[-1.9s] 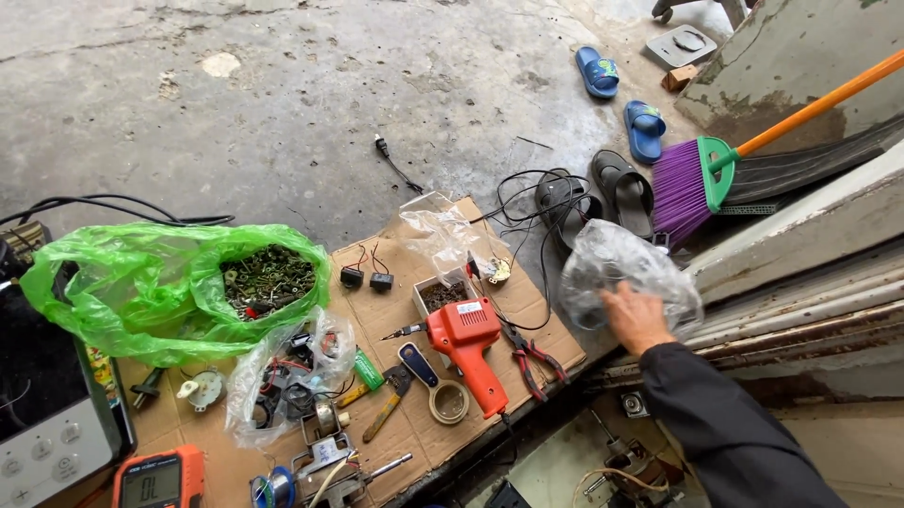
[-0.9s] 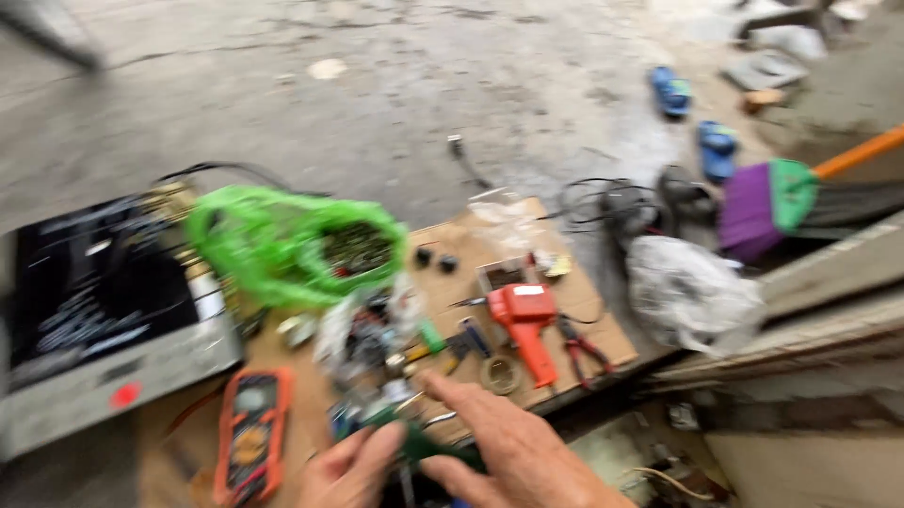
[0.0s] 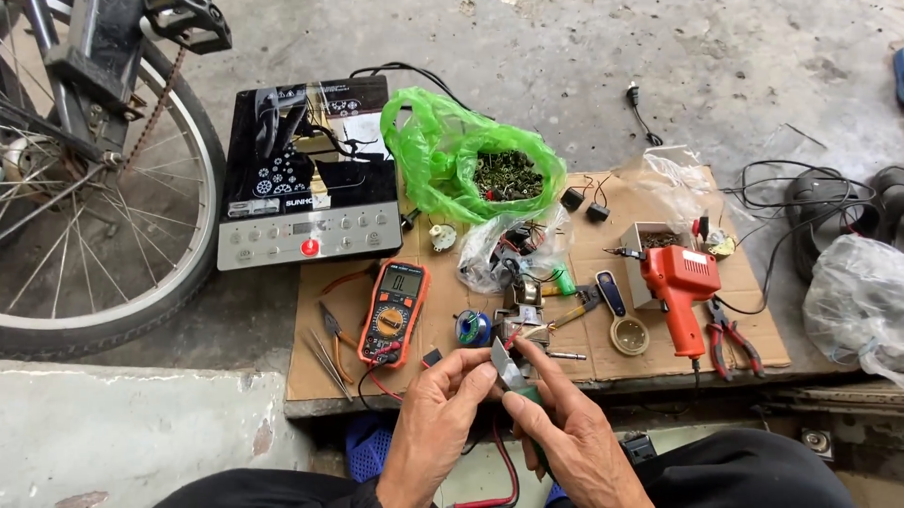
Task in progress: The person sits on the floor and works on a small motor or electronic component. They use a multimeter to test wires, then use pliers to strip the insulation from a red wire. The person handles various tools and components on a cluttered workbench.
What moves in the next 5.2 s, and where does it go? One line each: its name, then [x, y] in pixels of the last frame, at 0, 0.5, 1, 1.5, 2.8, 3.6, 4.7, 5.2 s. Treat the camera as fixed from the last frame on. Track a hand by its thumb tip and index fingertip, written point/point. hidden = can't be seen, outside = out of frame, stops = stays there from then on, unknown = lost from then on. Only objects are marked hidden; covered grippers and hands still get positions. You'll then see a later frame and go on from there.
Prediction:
green utility knife: [525, 399] [516, 400] [520, 396] [523, 398] [575, 394] [522, 387] [523, 386] [559, 376]
red multimeter probe with lead: [497, 360] [499, 355] [500, 352] [499, 354] [477, 361] [481, 364] [485, 368] [495, 373]
left hand: [492, 364]/[511, 355] [489, 373]/[508, 358] [493, 371]/[499, 353] [496, 368]/[495, 358] [469, 377]/[482, 361] [474, 383]/[483, 368] [476, 387]/[487, 368] [484, 393]/[495, 374]
right hand: [512, 398]/[512, 331] [506, 407]/[507, 340] [511, 401]/[519, 334] [510, 398]/[518, 327] [558, 305]/[538, 354] [500, 386]/[503, 320] [503, 385]/[504, 329] [533, 358]/[532, 323]

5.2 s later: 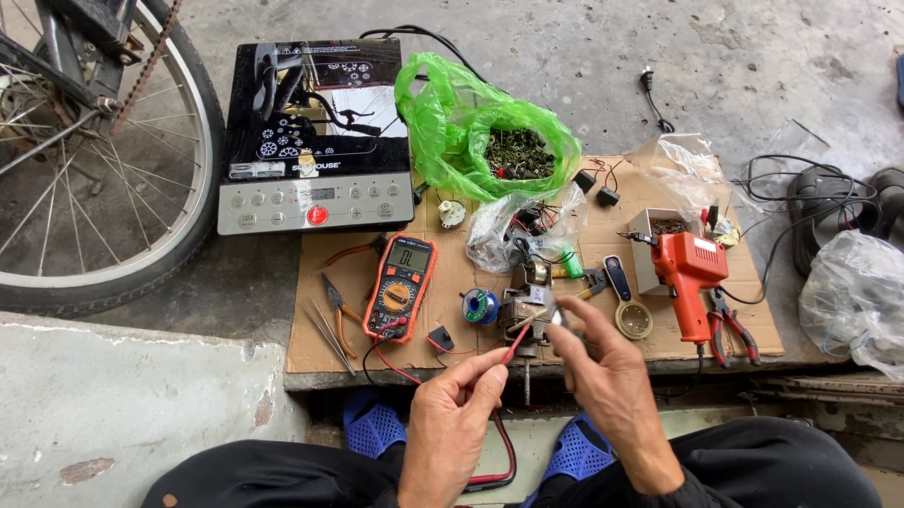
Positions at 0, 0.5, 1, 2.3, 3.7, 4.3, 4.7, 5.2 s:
green utility knife: [576, 353] [576, 391] [571, 394] [577, 404] [531, 396] stops
red multimeter probe with lead: [513, 347] [511, 345] [528, 356] [533, 355] [515, 352] stops
left hand: [502, 366]/[512, 349] [501, 362]/[509, 357] [517, 372]/[527, 372] [523, 368]/[532, 361] [503, 379]/[517, 350] [510, 375]/[515, 350] stops
right hand: [551, 334]/[549, 300] [554, 331]/[533, 337] [553, 338]/[546, 356] [554, 337]/[545, 357] [515, 394]/[516, 344] stops

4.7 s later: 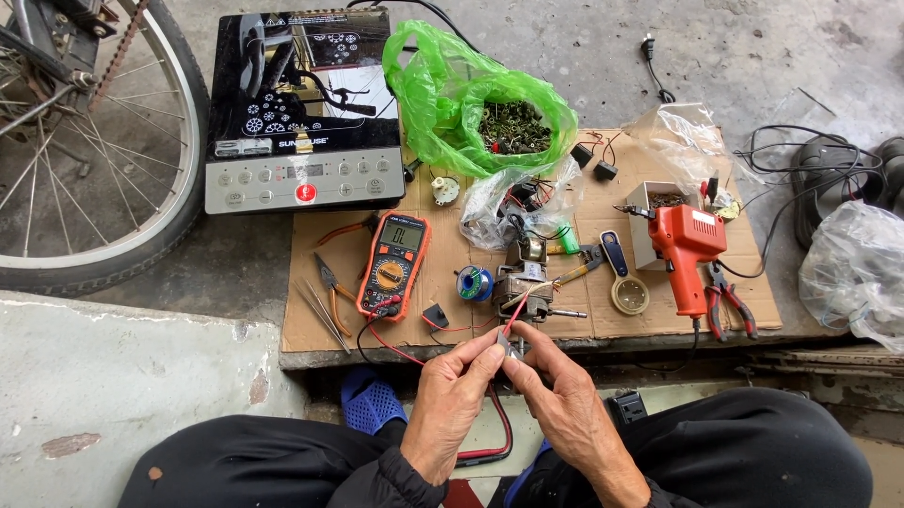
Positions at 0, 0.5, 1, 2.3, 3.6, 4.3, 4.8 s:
green utility knife: [524, 367] [522, 364] [523, 367] [524, 366] [537, 355] [654, 259] [743, 173]
thin red wire: [458, 330] [456, 330] [456, 329] [455, 328] [464, 326] [636, 192] [616, 111]
left hand: [500, 348]/[505, 325] [501, 348]/[506, 327] [499, 345]/[504, 327] [490, 355]/[499, 327] [516, 338]/[515, 320] [624, 222]/[615, 215] [595, 141]/[606, 134]
right hand: [508, 362]/[505, 326] [509, 363]/[507, 326] [507, 362]/[506, 329] [506, 365]/[514, 312] [523, 355]/[526, 318] [625, 241]/[648, 194] [745, 83]/[734, 64]

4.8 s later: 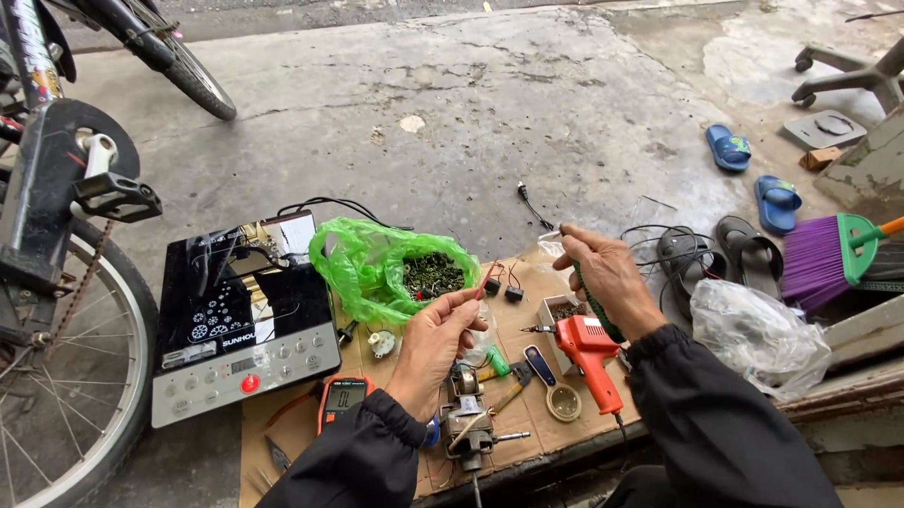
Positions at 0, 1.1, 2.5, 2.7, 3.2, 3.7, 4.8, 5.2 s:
green utility knife: [593, 299] [500, 341] [472, 325] [472, 326] [476, 325] [510, 353] [514, 373] [524, 376]
thin red wire: [484, 279] [452, 303] [438, 316] [438, 318] [443, 321] [447, 313] [465, 317] [475, 325]
left hand: [474, 305]/[484, 295] [446, 312]/[451, 316] [433, 319]/[449, 303] [435, 322]/[449, 302] [442, 326]/[453, 306] [443, 323]/[457, 311] [456, 324]/[458, 315] [466, 328]/[485, 318]
right hand: [568, 242]/[561, 225] [466, 295]/[461, 294] [448, 323]/[448, 291] [447, 323]/[449, 294] [450, 325]/[456, 298] [475, 289]/[460, 291] [478, 316]/[473, 326] [483, 324]/[478, 351]

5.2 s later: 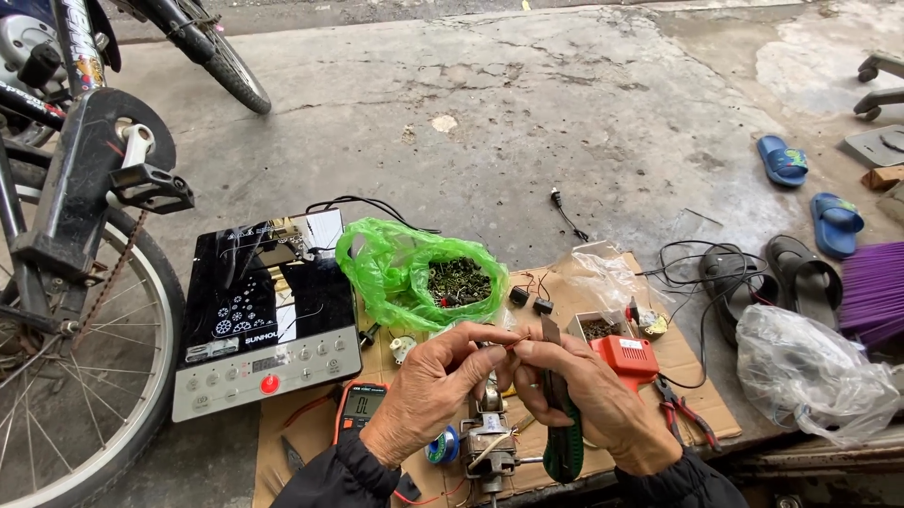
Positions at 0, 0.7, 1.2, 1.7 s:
green utility knife: [559, 405] [558, 407] [535, 389] [522, 393]
thin red wire: [508, 346] [521, 348] [495, 330] [467, 352]
left hand: [500, 350]/[520, 340] [516, 349]/[541, 336] [493, 304]/[498, 314] [477, 309]/[484, 317]
right hand: [516, 345]/[510, 374] [524, 348]/[519, 366] [504, 329]/[498, 361] [476, 332]/[488, 367]

